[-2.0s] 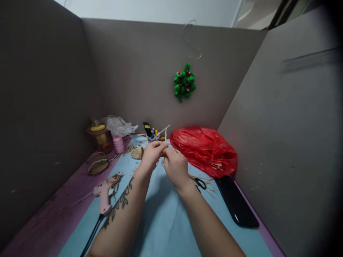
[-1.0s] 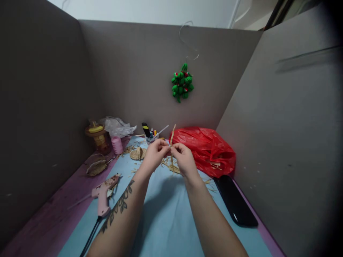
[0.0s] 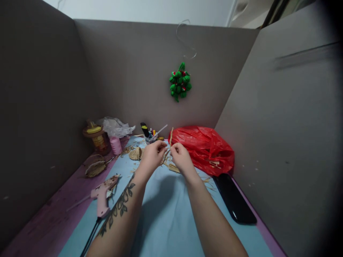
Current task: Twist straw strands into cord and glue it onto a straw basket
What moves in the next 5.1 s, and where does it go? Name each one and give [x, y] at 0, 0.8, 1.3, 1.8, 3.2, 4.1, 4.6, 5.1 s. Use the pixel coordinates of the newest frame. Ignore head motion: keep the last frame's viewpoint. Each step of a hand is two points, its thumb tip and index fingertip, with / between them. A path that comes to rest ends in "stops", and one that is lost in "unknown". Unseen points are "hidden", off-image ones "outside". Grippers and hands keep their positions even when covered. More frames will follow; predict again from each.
twisted straw cord: [171, 140] [170, 140] [171, 139] [169, 139] [172, 140] [179, 140] [173, 140] [170, 140]
left hand: [166, 150]/[168, 148] [169, 148]/[172, 149] [170, 150]/[168, 155] [168, 147]/[166, 152] [167, 145]/[165, 150] [173, 155]/[173, 158] [166, 147]/[169, 146] [168, 149]/[166, 154]

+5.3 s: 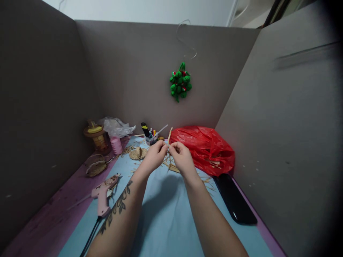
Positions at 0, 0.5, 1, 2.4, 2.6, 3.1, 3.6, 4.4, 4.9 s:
twisted straw cord: [169, 140] [164, 139] [165, 139] [171, 138] [172, 139] [177, 140] [178, 139] [165, 137] [165, 138]
left hand: [168, 146]/[166, 152] [164, 143]/[162, 149] [165, 144]/[164, 150] [169, 146]/[168, 149] [168, 148]/[167, 146] [175, 155]/[179, 151] [176, 154]/[180, 151] [169, 150]/[169, 153] [169, 145]/[166, 150]
right hand: [170, 147]/[170, 149] [172, 147]/[171, 143] [170, 148]/[172, 152] [171, 147]/[170, 151] [173, 147]/[172, 151] [177, 144]/[178, 148] [179, 143]/[181, 146] [174, 147]/[173, 149] [175, 145]/[178, 144]

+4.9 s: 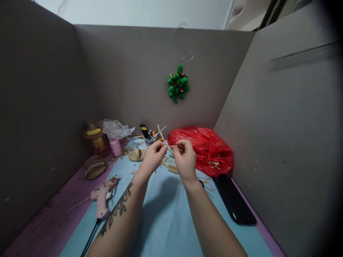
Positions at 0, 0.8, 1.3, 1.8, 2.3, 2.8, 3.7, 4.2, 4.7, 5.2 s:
twisted straw cord: [163, 139] [169, 142] [180, 152] [170, 138] [171, 137] [177, 138] [184, 136] [184, 170] [176, 181] [165, 185]
left hand: [167, 147]/[165, 151] [166, 150]/[166, 155] [173, 159]/[172, 164] [168, 149]/[168, 153] [168, 148]/[168, 147] [175, 154]/[179, 153] [170, 157]/[174, 137] [168, 194]/[172, 185] [142, 173]/[162, 174] [169, 196]/[168, 203]
right hand: [174, 147]/[177, 145] [179, 143]/[177, 144] [191, 138]/[191, 145] [172, 146]/[171, 144] [170, 146]/[171, 151] [177, 143]/[177, 147] [185, 142]/[185, 146] [185, 175]/[187, 180] [177, 181]/[179, 189] [168, 192]/[170, 201]

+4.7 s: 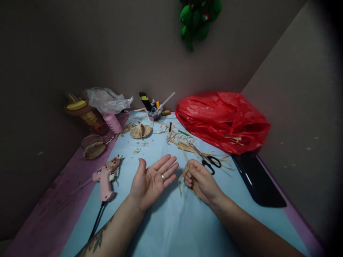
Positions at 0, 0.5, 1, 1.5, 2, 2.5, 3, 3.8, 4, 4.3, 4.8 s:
twisted straw cord: [188, 163] [174, 168] [173, 171] [172, 170] [161, 163] [174, 170] [171, 171] [172, 170] [174, 170] [178, 166] [171, 172]
left hand: [144, 155]/[170, 156] [180, 181]/[178, 187] [177, 175]/[173, 183] [175, 174]/[171, 180] [164, 167]/[162, 173] [175, 178]/[174, 186] [176, 179]/[174, 188] [173, 182]/[176, 184] [177, 189]/[178, 190] [179, 194]/[185, 188] [176, 182]/[182, 180]
right hand: [190, 163]/[191, 172] [179, 176]/[180, 184] [182, 176]/[186, 177] [174, 198]/[166, 195] [201, 168]/[182, 173] [176, 183]/[178, 184] [181, 182]/[179, 187] [177, 178]/[181, 182] [180, 174]/[182, 180] [183, 172]/[185, 177] [177, 181]/[182, 188]

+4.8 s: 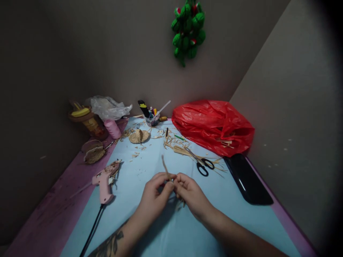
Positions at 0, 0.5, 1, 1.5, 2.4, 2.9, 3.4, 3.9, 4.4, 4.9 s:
twisted straw cord: [167, 173] [171, 176] [173, 173] [170, 172] [167, 171] [177, 174] [179, 174] [182, 173] [169, 185] [168, 185]
left hand: [172, 182]/[177, 180] [171, 179]/[173, 174] [177, 184]/[173, 190] [174, 178]/[171, 185] [168, 176]/[166, 182] [170, 182]/[170, 186] [171, 184]/[171, 184] [170, 181]/[166, 182] [169, 183]/[172, 184] [169, 182]/[168, 187]
right hand: [173, 181]/[177, 188] [171, 184]/[175, 193] [174, 180]/[176, 182] [176, 179]/[177, 178] [174, 191]/[174, 186] [172, 184]/[176, 186] [176, 178]/[181, 182] [178, 180]/[181, 184] [172, 203]/[174, 203] [171, 203]/[174, 204]

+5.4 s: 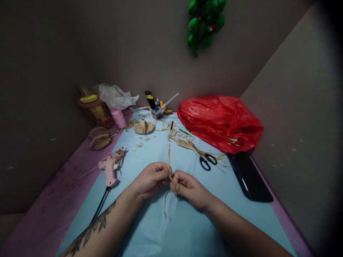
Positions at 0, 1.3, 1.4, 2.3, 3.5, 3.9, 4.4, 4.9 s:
twisted straw cord: [170, 172] [168, 173] [168, 173] [173, 167] [175, 165] [173, 164] [172, 166] [173, 167]
left hand: [171, 170]/[170, 176] [169, 173]/[170, 176] [169, 172]/[170, 176] [172, 166]/[173, 167] [178, 171]/[174, 178] [180, 171]/[173, 179] [174, 167]/[170, 174] [176, 169]/[171, 175]
right hand: [175, 187]/[177, 188] [174, 187]/[177, 189] [174, 188]/[177, 189] [175, 177]/[177, 180] [177, 170]/[179, 175] [176, 170]/[178, 174] [181, 171]/[183, 171] [177, 183]/[169, 185]

